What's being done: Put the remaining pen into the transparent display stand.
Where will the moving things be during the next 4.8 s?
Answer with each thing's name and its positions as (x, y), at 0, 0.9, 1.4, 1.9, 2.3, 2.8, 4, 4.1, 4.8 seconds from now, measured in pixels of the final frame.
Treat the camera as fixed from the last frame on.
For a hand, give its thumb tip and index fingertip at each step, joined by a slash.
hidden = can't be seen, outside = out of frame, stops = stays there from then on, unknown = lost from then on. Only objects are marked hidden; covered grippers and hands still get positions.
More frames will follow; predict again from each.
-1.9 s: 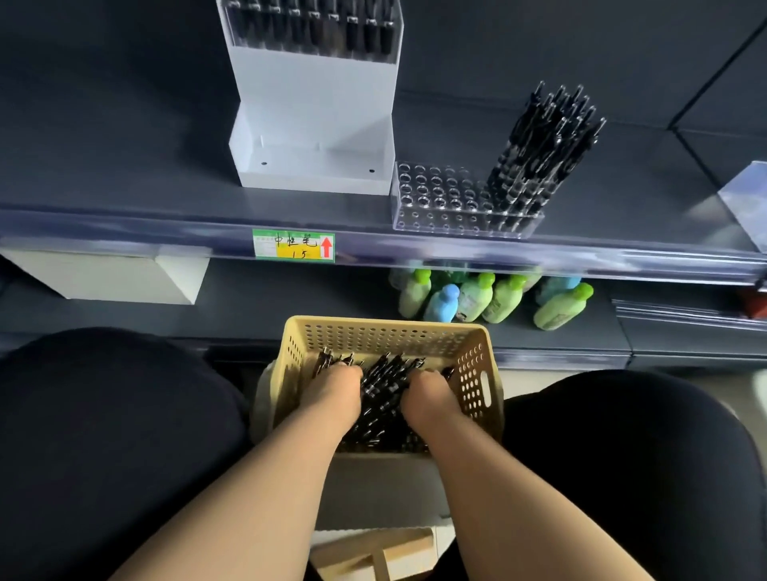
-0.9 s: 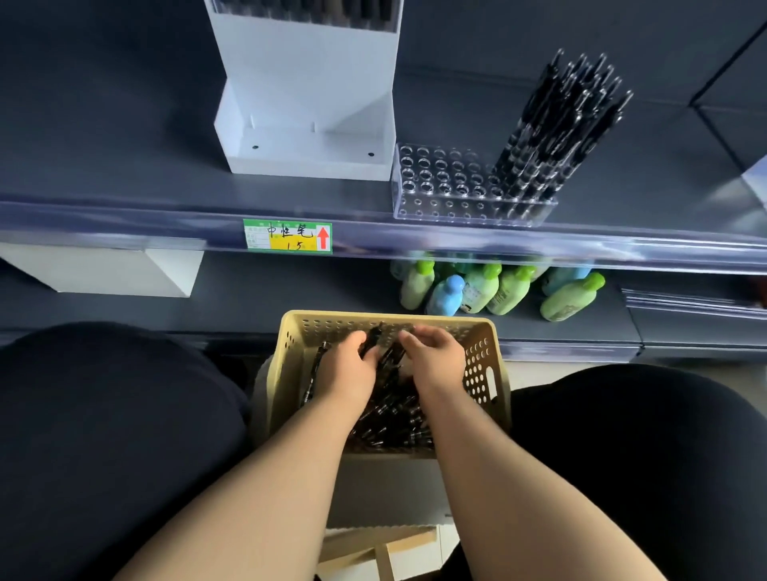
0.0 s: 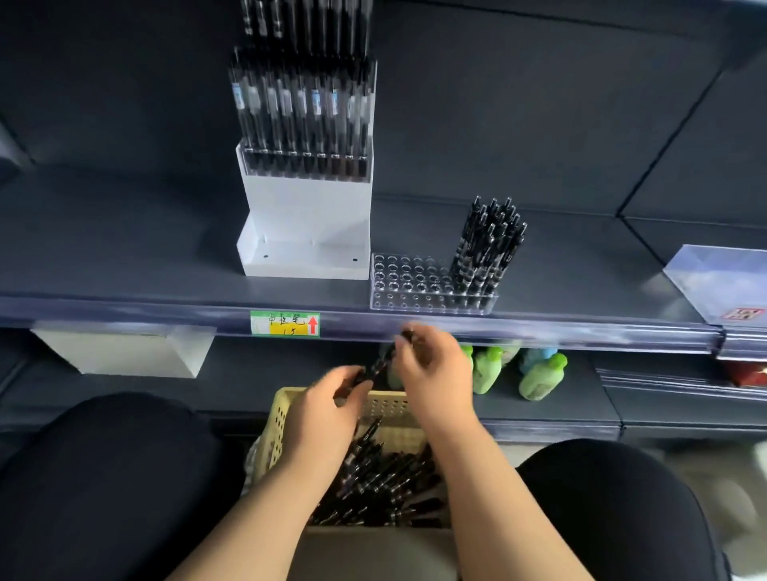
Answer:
black gel pen: (356, 381) (443, 209) (458, 219) (460, 231) (456, 233) (458, 230) hidden hidden hidden
black gel pen: (385, 358) (460, 222) (471, 225) (468, 223) hidden hidden hidden hidden hidden
left hand: (369, 382)/(364, 365) (450, 185)/(445, 168) (470, 209)/(457, 190) (474, 225)/(462, 211) (464, 241)/(455, 236) (460, 249)/(444, 238) unknown
right hand: (398, 338)/(397, 325) (465, 190)/(465, 182) (484, 187)/(469, 180) (474, 182)/(454, 180) (485, 188)/(467, 181) (502, 208)/(483, 199) (391, 471)/(397, 462) (384, 453)/(392, 446) (362, 434)/(365, 437)

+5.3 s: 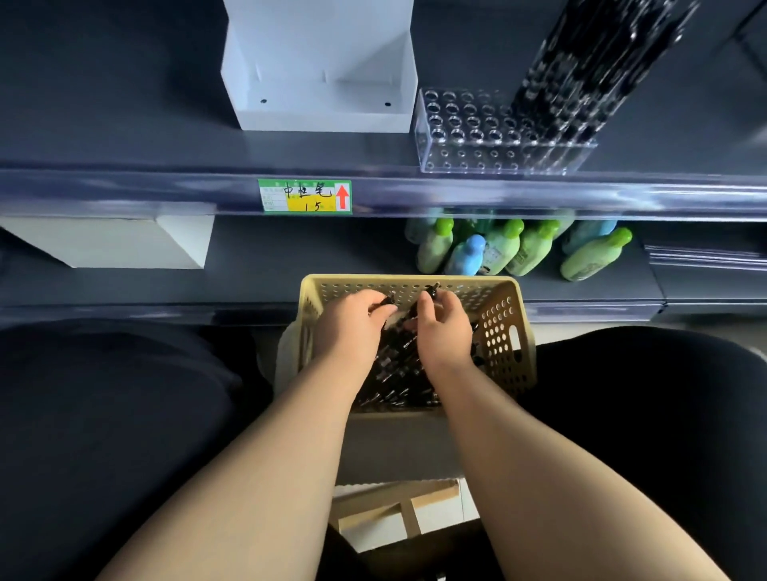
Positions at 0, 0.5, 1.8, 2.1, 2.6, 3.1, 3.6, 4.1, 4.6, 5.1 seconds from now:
black gel pen: (382, 305) (385, 286) (572, 48) (577, 46) (601, 36) (575, 44) hidden hidden hidden hidden
black gel pen: (412, 314) (415, 301) (594, 15) (583, 24) hidden hidden hidden hidden hidden hidden
left hand: (392, 299)/(380, 288) (399, 286)/(388, 258) (610, 1)/outside (613, 2)/outside (634, 17)/outside (608, 63)/(578, 49) (564, 95)/(536, 71) (534, 96)/(510, 70) (474, 159)/(462, 125) (408, 311)/(405, 283)
right hand: (422, 292)/(426, 291) (439, 266)/(439, 259) outside outside outside outside outside outside (564, 8)/outside (450, 320)/(442, 296)

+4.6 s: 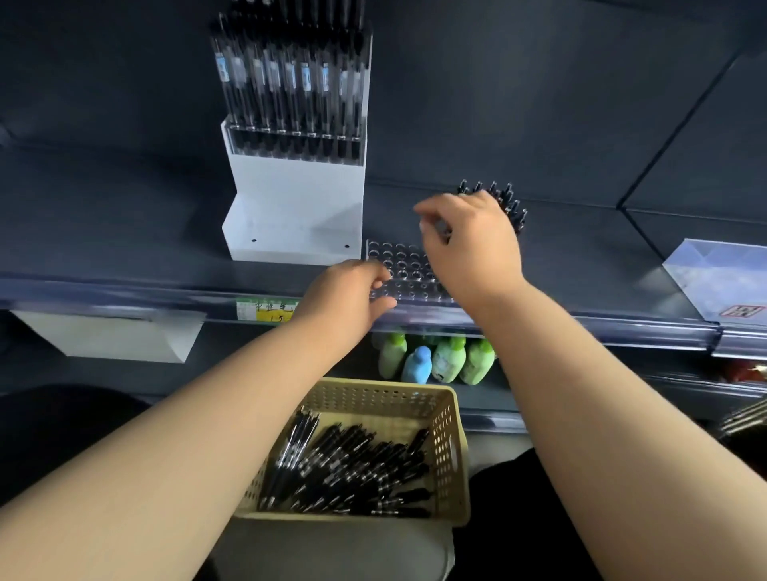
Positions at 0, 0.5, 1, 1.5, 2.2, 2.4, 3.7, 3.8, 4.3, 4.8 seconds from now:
black gel pen: hidden hidden hidden hidden hidden hidden (352, 425) (353, 417) (393, 267) (414, 199)
black gel pen: hidden hidden hidden hidden (363, 446) (356, 452) (395, 455) (403, 440) (459, 230) (455, 193)
left hand: (391, 295)/(385, 270) (341, 413)/(344, 387) (306, 469)/(321, 453) (320, 468)/(337, 449) (325, 469)/(338, 443) (337, 461)/(340, 444) (365, 403)/(361, 393) (368, 382)/(364, 371) (406, 243)/(391, 227) (425, 184)/(412, 176)
right hand: (431, 214)/(418, 204) (383, 423)/(381, 401) (384, 485)/(380, 467) (388, 471)/(384, 436) (361, 452)/(372, 441) (349, 466)/(355, 463) (409, 420)/(413, 405) (427, 396)/(430, 382) (525, 191)/(515, 185) (491, 137)/(477, 139)

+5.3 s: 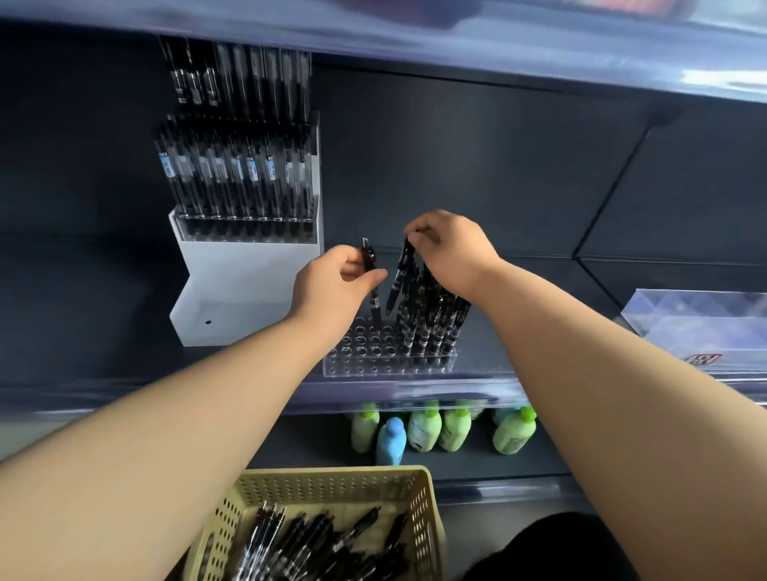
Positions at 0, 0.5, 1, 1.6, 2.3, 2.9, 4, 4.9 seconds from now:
black gel pen: (373, 281) (388, 282) (396, 295) (390, 290) stops
black gel pen: (399, 276) (402, 288) (408, 289) hidden hidden hidden hidden hidden
left hand: (385, 267)/(373, 260) (401, 275)/(389, 263) (406, 302)/(395, 294) (402, 293)/(387, 292) (328, 436)/(332, 400) (263, 566)/(283, 530) (301, 564)/(311, 539) (302, 530)/(301, 512)
right hand: (414, 228)/(404, 228) (402, 253)/(390, 250) (401, 251)/(399, 252) (394, 242)/(387, 249) (340, 414)/(332, 396) outside/(351, 580) (358, 566)/(357, 535) (344, 536)/(350, 526)

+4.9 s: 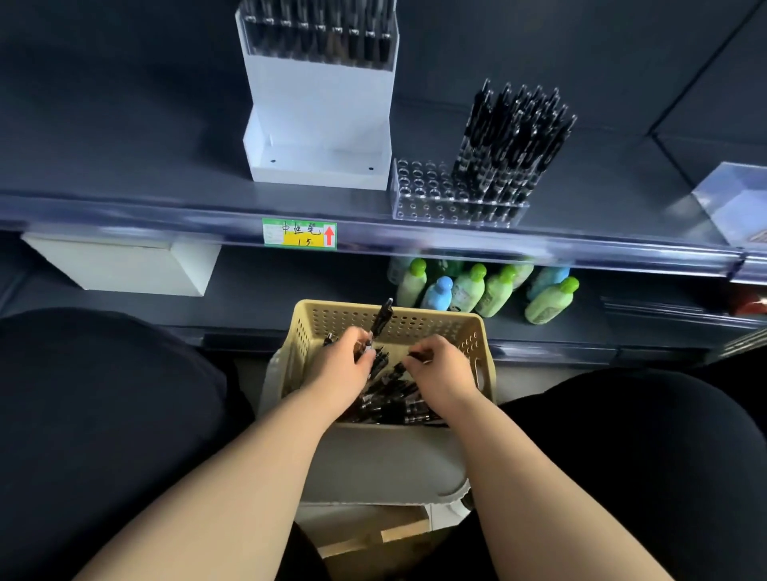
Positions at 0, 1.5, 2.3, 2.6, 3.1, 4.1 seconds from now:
black gel pen: (375, 329) (395, 277) (462, 88) (460, 93) (455, 110) (470, 109)
black gel pen: (393, 376) (450, 274) (504, 105) (502, 101) (482, 119) (484, 119)
left hand: (371, 347)/(369, 336) (420, 262)/(410, 231) (479, 70)/(464, 48) (479, 79)/(464, 54) (480, 97)/(462, 70) (492, 98)/(479, 70)
right hand: (408, 354)/(412, 349) (471, 268)/(478, 244) (515, 91)/(507, 52) (511, 88)/(500, 52) (498, 108)/(487, 82) (493, 86)/(488, 79)

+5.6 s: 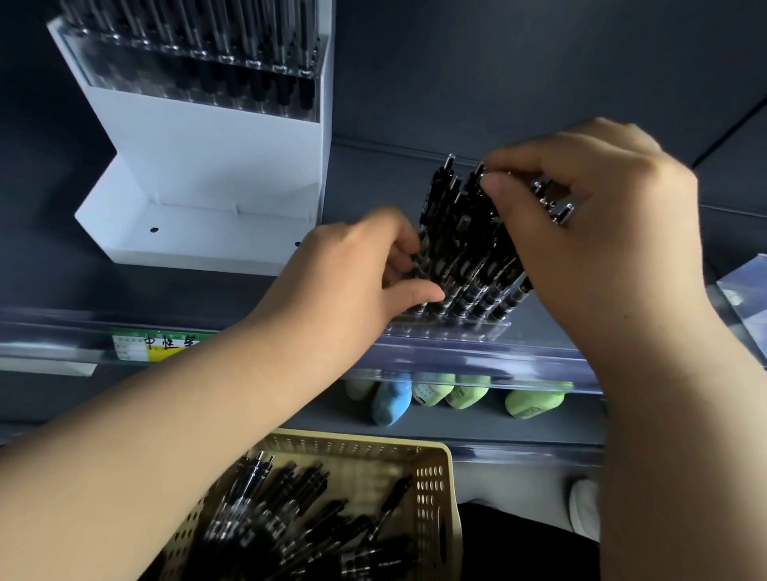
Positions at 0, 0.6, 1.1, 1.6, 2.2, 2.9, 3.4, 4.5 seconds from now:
black gel pen: hidden hidden hidden hidden (327, 502) (336, 247) (338, 177) (369, 197)
black gel pen: hidden hidden hidden hidden (369, 534) (511, 101) (449, 163) (409, 212)
left hand: (450, 290)/(420, 248) (299, 414)/(304, 366) (238, 512)/(265, 501) (286, 535)/(313, 503) (339, 518)/(336, 482) (375, 222)/(340, 224) (350, 168)/(330, 157) (384, 192)/(367, 186)
right hand: (499, 165)/(488, 155) (390, 400)/(392, 394) (386, 560)/(387, 543) (398, 556)/(396, 522) (374, 513)/(381, 499) (595, 60)/outside (493, 107)/(488, 40) (427, 147)/(406, 137)

